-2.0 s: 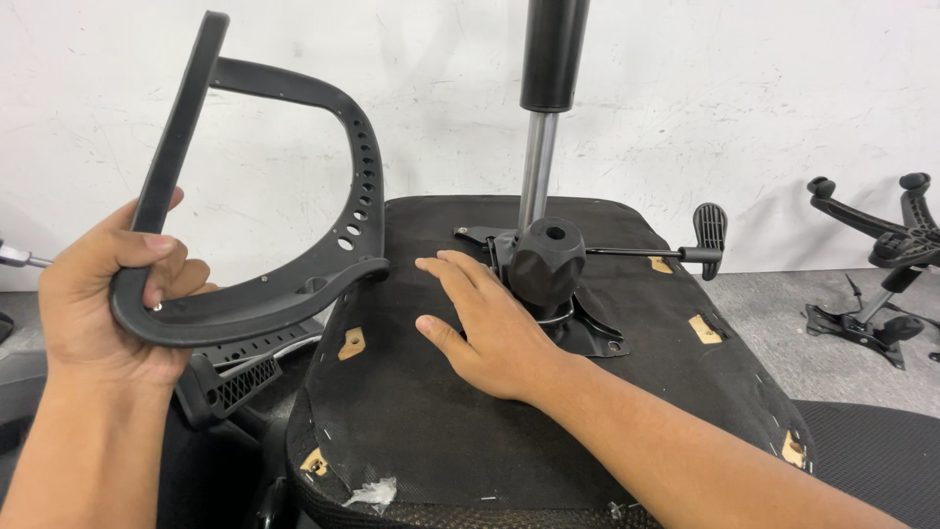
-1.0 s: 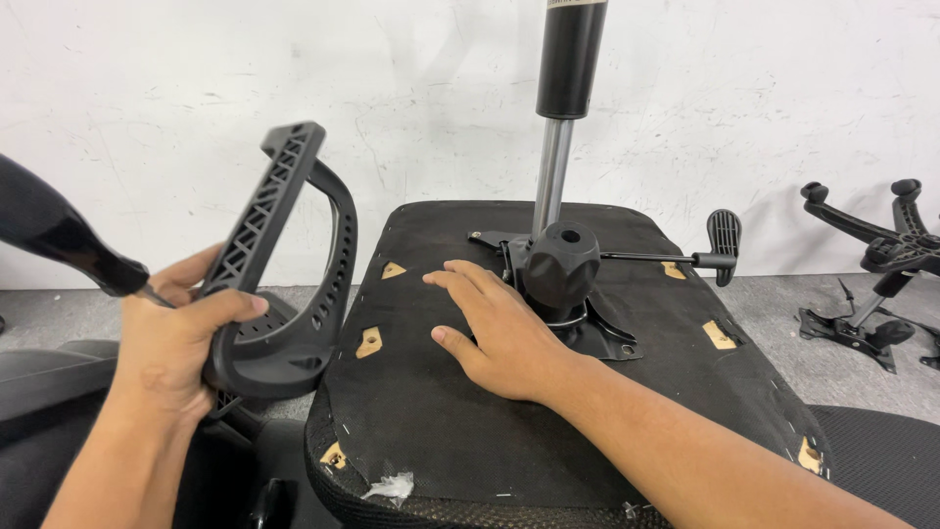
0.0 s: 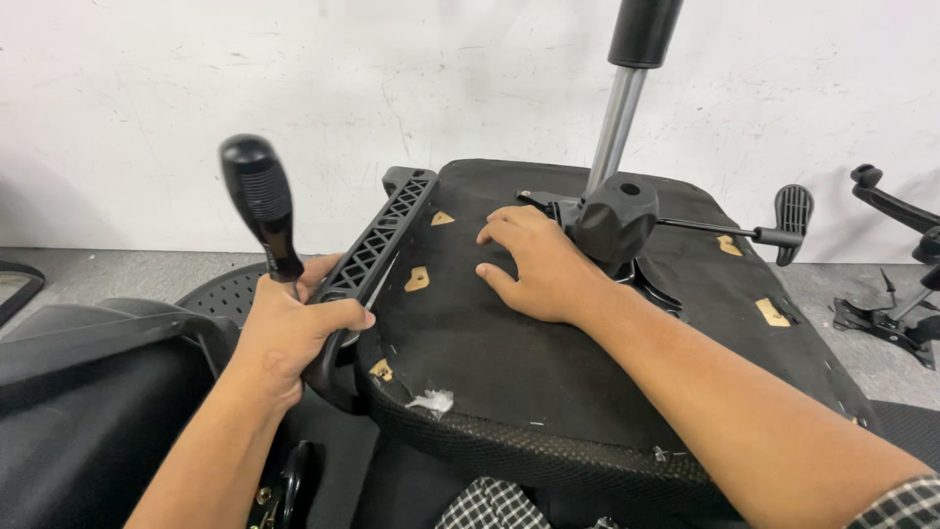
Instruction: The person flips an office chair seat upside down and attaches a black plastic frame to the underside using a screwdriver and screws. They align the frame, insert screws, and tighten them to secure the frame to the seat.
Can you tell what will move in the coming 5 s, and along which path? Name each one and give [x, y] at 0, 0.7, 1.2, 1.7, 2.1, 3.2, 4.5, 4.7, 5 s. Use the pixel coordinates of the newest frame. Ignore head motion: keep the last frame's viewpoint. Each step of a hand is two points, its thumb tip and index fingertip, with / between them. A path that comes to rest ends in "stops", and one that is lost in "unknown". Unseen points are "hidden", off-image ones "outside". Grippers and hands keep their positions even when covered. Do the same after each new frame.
black plastic armrest frame: [370, 257] [400, 270] [408, 274] [402, 262] [401, 265] [402, 265] [441, 204] [404, 240] [408, 252]
black-handled screwdriver: [273, 235] [326, 268] [355, 265] [412, 282] [415, 282] [499, 289] [606, 305] stops
left hand: [365, 321]/[369, 268] [391, 316]/[388, 279] [373, 294]/[361, 338] [379, 291]/[358, 322] [391, 302]/[359, 320] [417, 300]/[391, 277] [499, 251]/[454, 252] [427, 268]/[374, 273] [433, 284]/[382, 285]
right hand: [482, 273]/[484, 243] [475, 270]/[476, 243] [480, 262]/[479, 246] [449, 276]/[444, 208] [466, 267]/[448, 252] [540, 310]/[537, 283] [646, 318]/[644, 283] [646, 314]/[644, 283] [643, 322]/[642, 286]

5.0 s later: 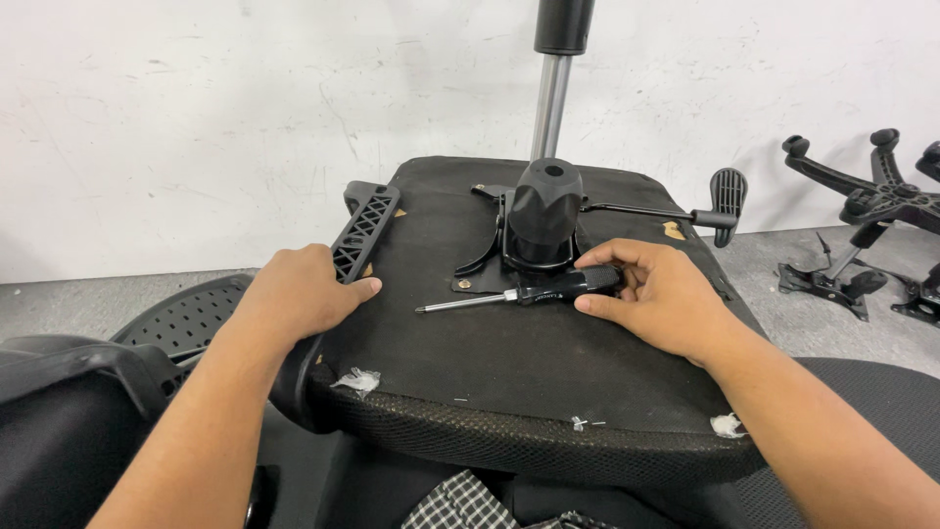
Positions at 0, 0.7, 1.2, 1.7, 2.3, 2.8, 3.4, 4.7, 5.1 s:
black plastic armrest frame: [348, 260] [341, 276] [313, 282] [272, 286] [290, 296] [318, 291] [303, 277] [314, 282] [308, 290]
black-handled screwdriver: [532, 294] [501, 298] [486, 296] [465, 305] [471, 297] stops
black office chair seat with gas lift: [539, 303] [539, 303] [526, 296] [478, 314] [492, 301] [516, 305] [500, 298] [508, 297] [509, 307]
left hand: [375, 291]/[324, 295] [372, 286]/[357, 279] [352, 295]/[328, 243] [305, 312]/[295, 256] [322, 323]/[302, 256] [344, 316]/[339, 291] [334, 308]/[320, 272] [331, 258]/[318, 284] [316, 272]/[323, 310]
right hand: [582, 310]/[580, 274] [559, 306]/[560, 268] [549, 299]/[543, 260] [508, 300]/[523, 248] [475, 264]/[492, 226] [495, 266]/[510, 226] [484, 252]/[509, 204] [485, 251]/[507, 212] [482, 258]/[500, 216]

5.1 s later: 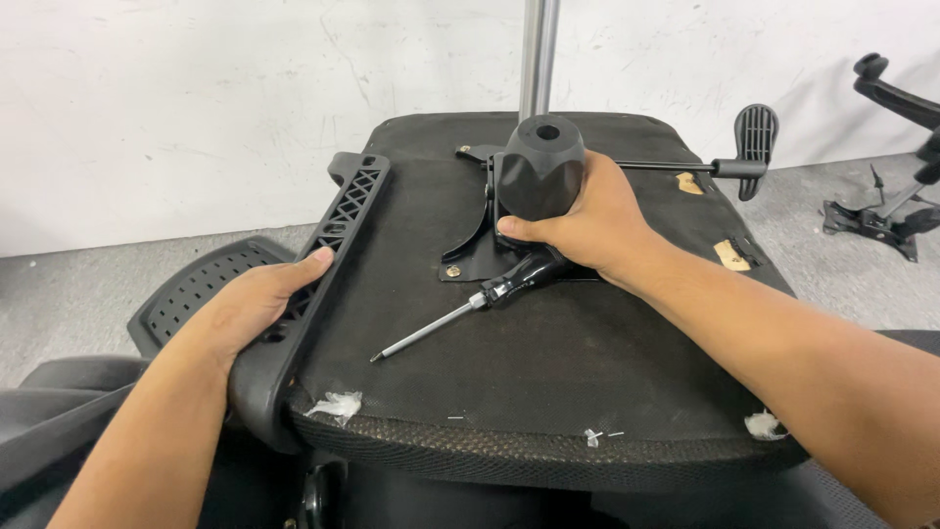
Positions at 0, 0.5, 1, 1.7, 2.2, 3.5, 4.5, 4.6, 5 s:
black plastic armrest frame: [316, 270] [315, 274] [325, 267] [325, 292] [326, 277] [323, 264] [317, 293] stops
left hand: [322, 252]/[334, 289] [325, 250]/[319, 292] [335, 250]/[328, 282] [334, 266]/[337, 285] [334, 257]/[330, 268] [331, 240]/[330, 249] [327, 272]/[341, 274] [339, 274]/[341, 271] [350, 311]/[333, 269]
right hand: [506, 231]/[523, 179] [504, 231]/[527, 181] [515, 230]/[537, 182] [519, 235]/[534, 193] [522, 228]/[542, 183] [515, 219]/[531, 176] [521, 247]/[537, 194] [518, 245]/[533, 199] [519, 246]/[544, 174]

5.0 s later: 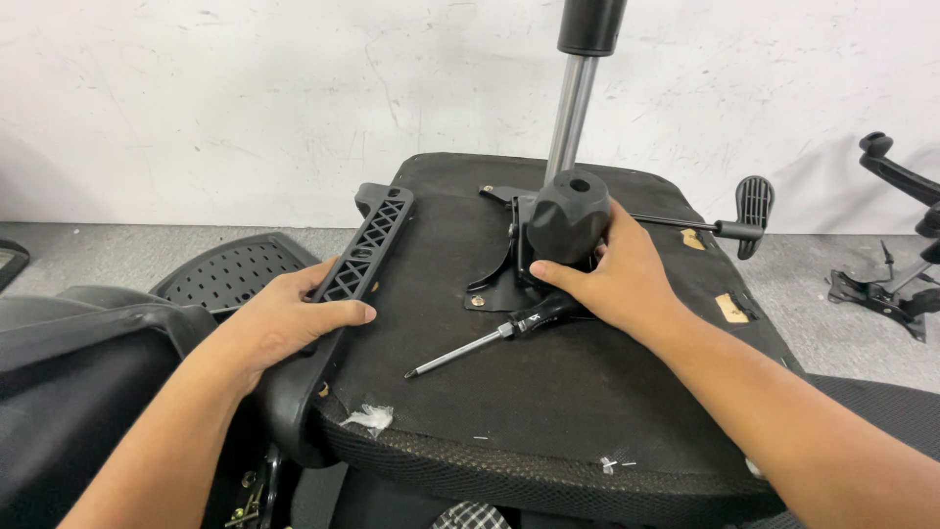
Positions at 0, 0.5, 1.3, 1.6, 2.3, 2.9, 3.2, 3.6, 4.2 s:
left hand: [372, 311]/[359, 271] [367, 281]/[348, 278] [330, 276]/[334, 263] [343, 282]/[349, 279] [358, 302]/[356, 293] [356, 296]/[363, 296] [354, 289]/[370, 309] [352, 302]/[373, 310] [346, 306]/[364, 307]
right hand: [537, 270]/[568, 207] [509, 279]/[537, 185] [339, 245]/[320, 235] [381, 245]/[364, 233] [468, 180]/[483, 180] [540, 191]/[543, 171] [529, 212]/[542, 182] [535, 220]/[546, 195] [527, 217]/[537, 195]

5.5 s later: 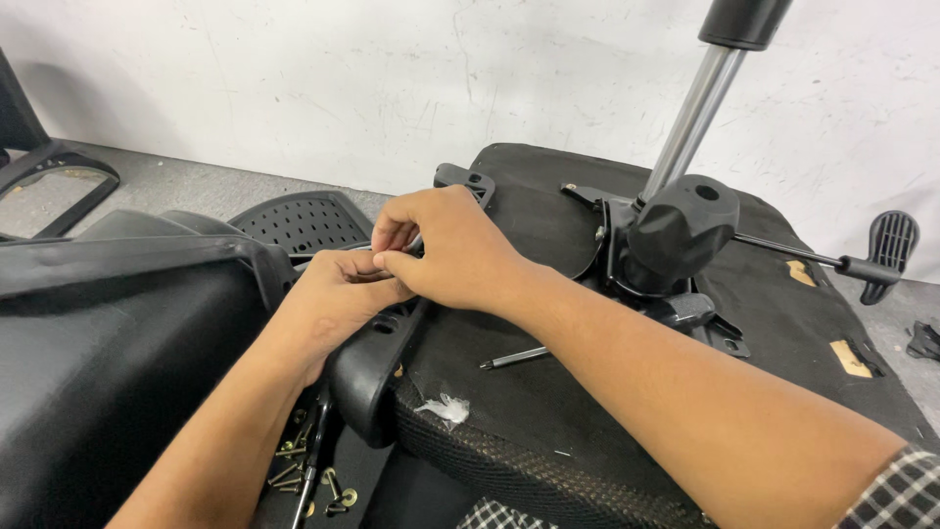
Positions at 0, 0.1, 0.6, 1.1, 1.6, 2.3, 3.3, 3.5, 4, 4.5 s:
black plastic armrest frame: [402, 303] [403, 303] [398, 295] [391, 303] [388, 296] [393, 293] [458, 232] stops
brass screw: hidden hidden hidden hidden hidden hidden [419, 260] [437, 254] [455, 255] [439, 246]
left hand: [416, 278]/[423, 279] [415, 280]/[424, 277] [405, 280]/[416, 267] [331, 290]/[347, 297] [308, 386]/[316, 376] [332, 366]/[320, 360] [404, 256]/[413, 237] [423, 262]/[431, 235] [446, 267]/[455, 238] [441, 260]/[442, 249]
right hand: [381, 261]/[383, 255] [385, 257]/[390, 250] [398, 256]/[395, 252] [355, 280]/[360, 279] [351, 287]/[359, 295] [356, 290]/[363, 292] [468, 244]/[453, 243] [462, 262]/[451, 253] [467, 261]/[459, 245] [521, 322]/[507, 311]

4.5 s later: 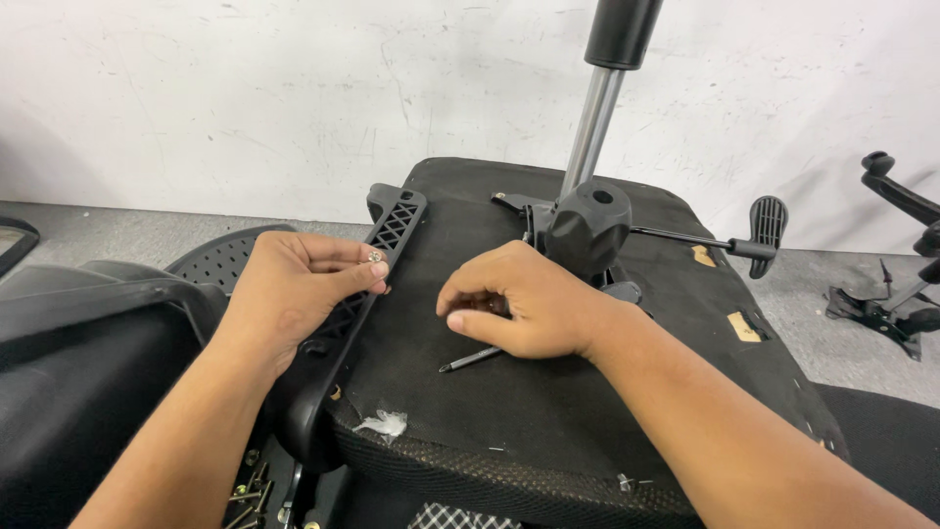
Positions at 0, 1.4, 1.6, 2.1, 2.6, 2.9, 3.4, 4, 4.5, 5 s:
black-handled screwdriver: [492, 351] [549, 290] [550, 291] [549, 296] [552, 297] [553, 295] [557, 295] stops
brass screw: [376, 259] [410, 274] [411, 280] [416, 284] [418, 293] [420, 291] [422, 286] [420, 288] [426, 290] [430, 298]
left hand: [378, 272]/[380, 261] [405, 285]/[413, 265] [404, 287]/[411, 271] [410, 289]/[415, 275] [410, 290]/[415, 279] [411, 290]/[418, 281] [414, 286]/[423, 280] [416, 293]/[421, 281] [417, 293]/[424, 285] [423, 302]/[428, 296]
right hand: [458, 324]/[446, 315] [453, 285]/[446, 278] [451, 291]/[445, 284] [453, 296]/[447, 287] [453, 303]/[442, 293] [452, 302]/[448, 293] [455, 299]/[450, 290] [453, 300]/[445, 286] [455, 302]/[447, 291] [456, 305]/[448, 297]

